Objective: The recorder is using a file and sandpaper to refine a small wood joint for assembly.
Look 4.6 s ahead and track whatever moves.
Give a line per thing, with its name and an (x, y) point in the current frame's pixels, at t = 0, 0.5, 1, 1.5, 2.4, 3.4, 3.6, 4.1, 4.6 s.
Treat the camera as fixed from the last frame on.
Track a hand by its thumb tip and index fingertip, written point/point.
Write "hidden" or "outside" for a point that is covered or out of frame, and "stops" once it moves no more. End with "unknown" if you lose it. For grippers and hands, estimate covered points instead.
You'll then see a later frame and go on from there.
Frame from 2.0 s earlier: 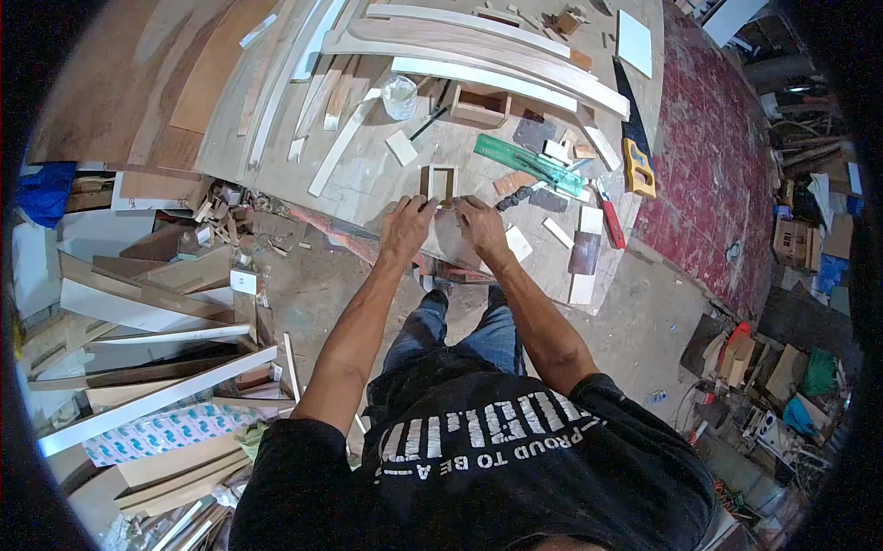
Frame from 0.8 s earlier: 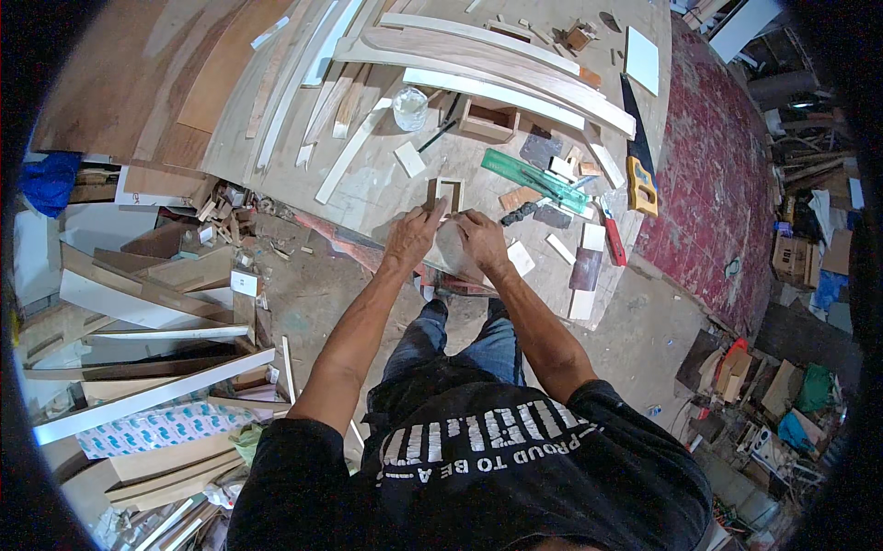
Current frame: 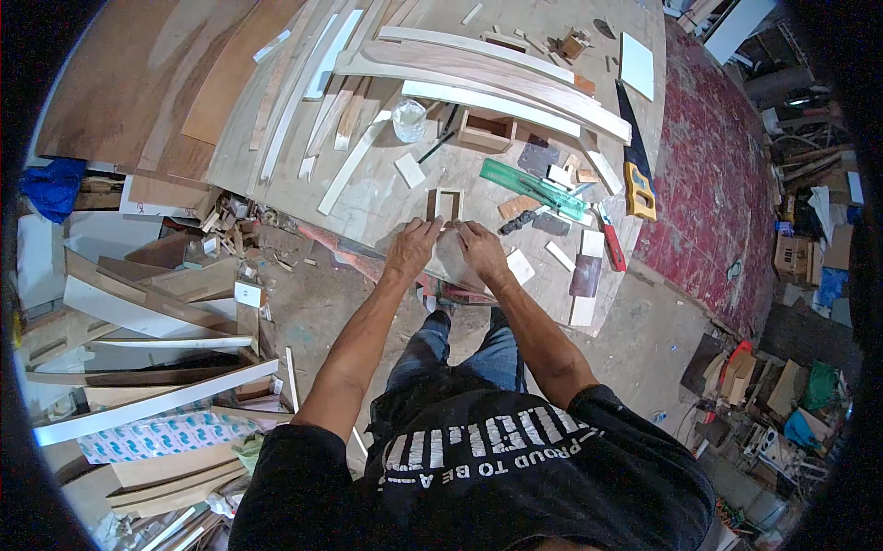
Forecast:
left hand: (433, 235)/(437, 220) (433, 234)/(440, 221) (433, 236)/(435, 232) (434, 234)/(435, 232) (440, 194)/(438, 184) (439, 200)/(441, 189) (444, 197)/(441, 186) (442, 197)/(438, 190) (464, 211)/(426, 196)
right hand: (462, 238)/(457, 222) (462, 237)/(458, 223) (462, 240)/(455, 226) (463, 240)/(453, 227) (466, 198)/(462, 188) (462, 197)/(456, 189) (467, 195)/(464, 188) (463, 194)/(464, 190) (489, 197)/(492, 188)

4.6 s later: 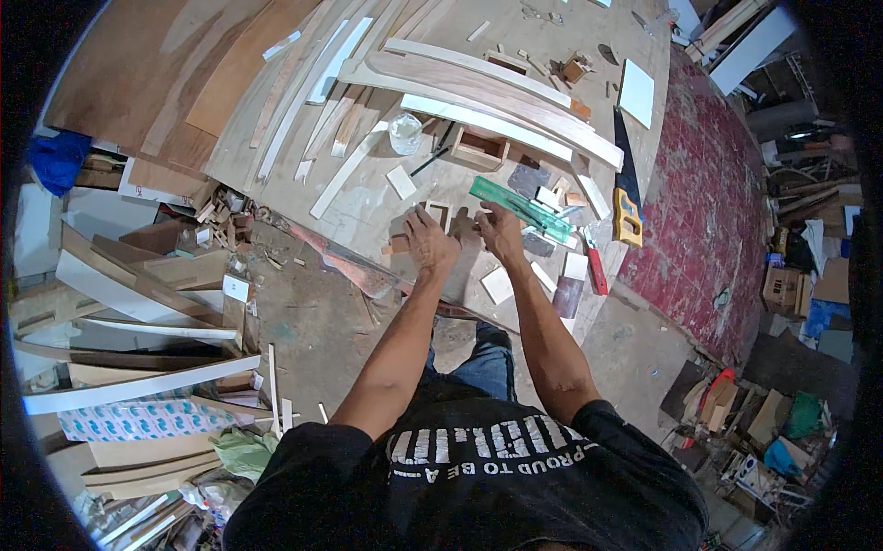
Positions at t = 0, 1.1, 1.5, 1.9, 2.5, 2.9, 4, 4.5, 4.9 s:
left hand: (451, 227)/(416, 209) (448, 228)/(420, 212) (450, 247)/(404, 225) (451, 249)/(406, 233) (437, 248)/(411, 227) (436, 251)/(411, 230) (430, 256)/(413, 249) (425, 243)/(416, 241) (426, 243)/(417, 241)
right hand: (478, 214)/(481, 205) (530, 242)/(530, 232) (520, 239)/(524, 223) (489, 222)/(469, 193) (461, 221)/(422, 207) (459, 226)/(431, 206) (465, 208)/(459, 198) (452, 209)/(452, 204) (454, 208)/(453, 206)

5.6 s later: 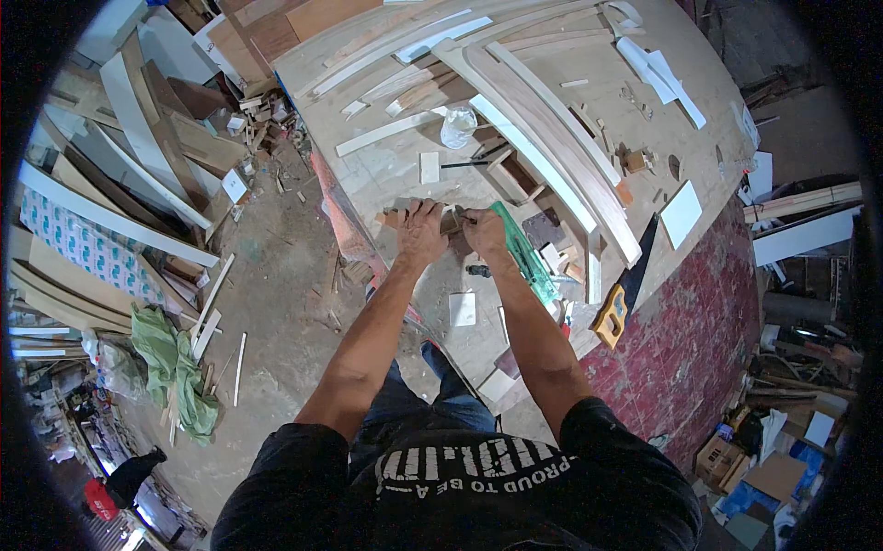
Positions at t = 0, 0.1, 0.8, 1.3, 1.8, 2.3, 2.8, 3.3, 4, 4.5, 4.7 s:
right hand: (462, 221)/(462, 218) (464, 221)/(463, 217) (458, 220)/(460, 196) (461, 219)/(467, 195) (465, 230)/(472, 205) (461, 226)/(467, 211) (461, 216)/(463, 218) (457, 216)/(460, 220) (462, 225)/(457, 200) (465, 234)/(454, 208) (460, 236)/(449, 205)

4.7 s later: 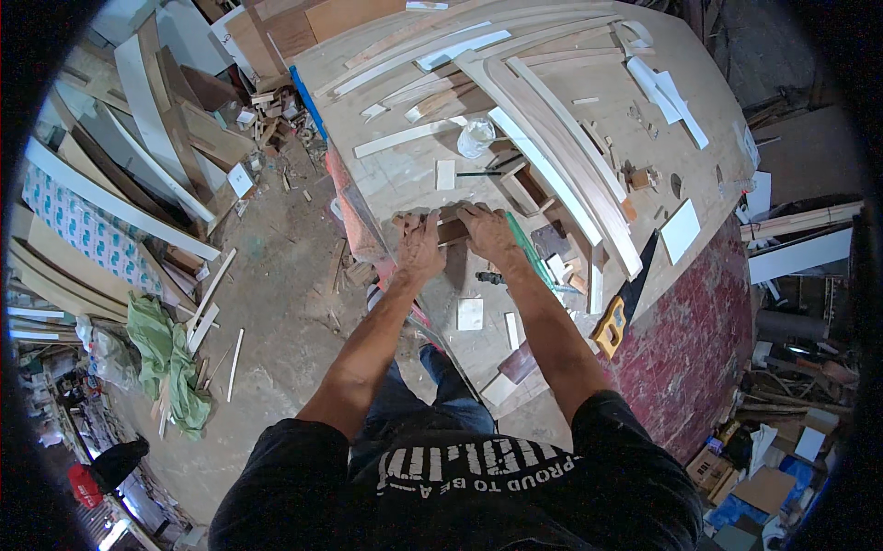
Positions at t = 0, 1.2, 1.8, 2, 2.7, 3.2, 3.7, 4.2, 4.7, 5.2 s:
left hand: (443, 244)/(436, 211) (439, 246)/(414, 225) (440, 249)/(426, 240) (429, 242)/(416, 230) (435, 244)/(428, 216) stops
right hand: (471, 242)/(461, 212) (462, 239)/(449, 220) (462, 239)/(450, 220) (458, 239)/(444, 220) (458, 240)/(447, 222) (463, 242)/(451, 216) (468, 243)/(455, 214) stops

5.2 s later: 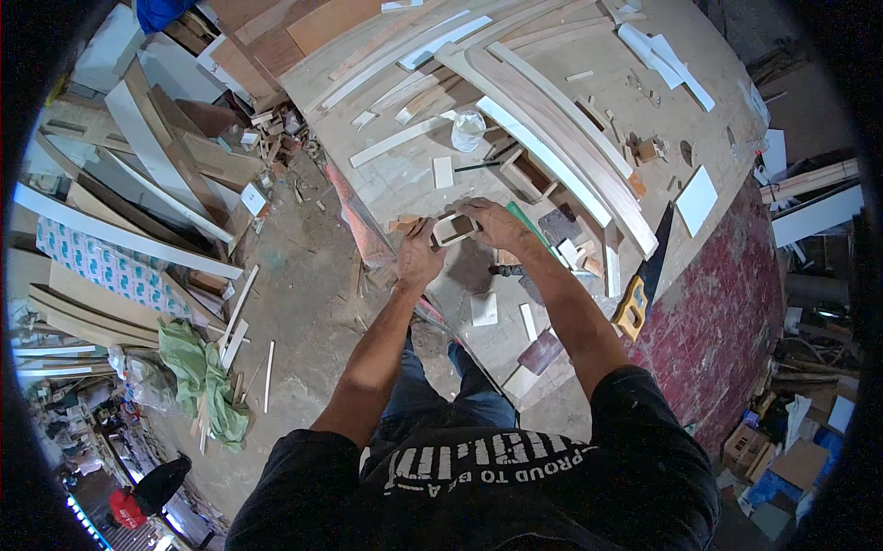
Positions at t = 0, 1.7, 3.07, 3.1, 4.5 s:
short pale wood strip: (528, 322) (528, 322) (528, 322) (528, 322) (512, 381)
left hand: (443, 245)/(435, 218) (349, 269)/(336, 265) (433, 315)/(435, 306) (458, 321)/(460, 311) (531, 403)/(545, 394)
right hand: (475, 235)/(457, 205) (481, 451)/(482, 459) (534, 344)/(530, 348) (539, 349)/(533, 353) (516, 430)/(531, 415)

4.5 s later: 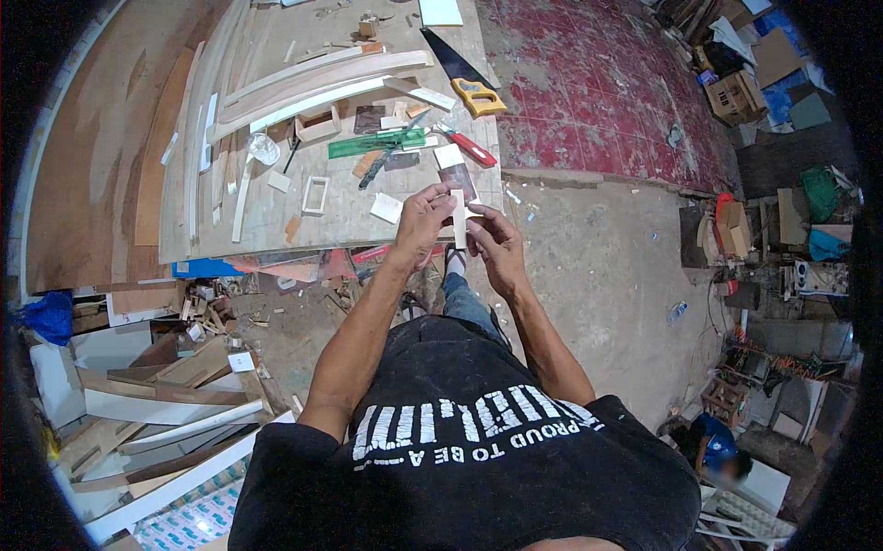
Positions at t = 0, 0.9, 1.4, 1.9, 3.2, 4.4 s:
short pale wood strip: (459, 220) (463, 227) (462, 202) (461, 201) (465, 215) (466, 215)
right hand: (472, 226)/(470, 208) (467, 227)/(466, 205) (464, 199)/(463, 179) (462, 197)/(459, 178) (465, 208)/(463, 189) (464, 210)/(463, 189)

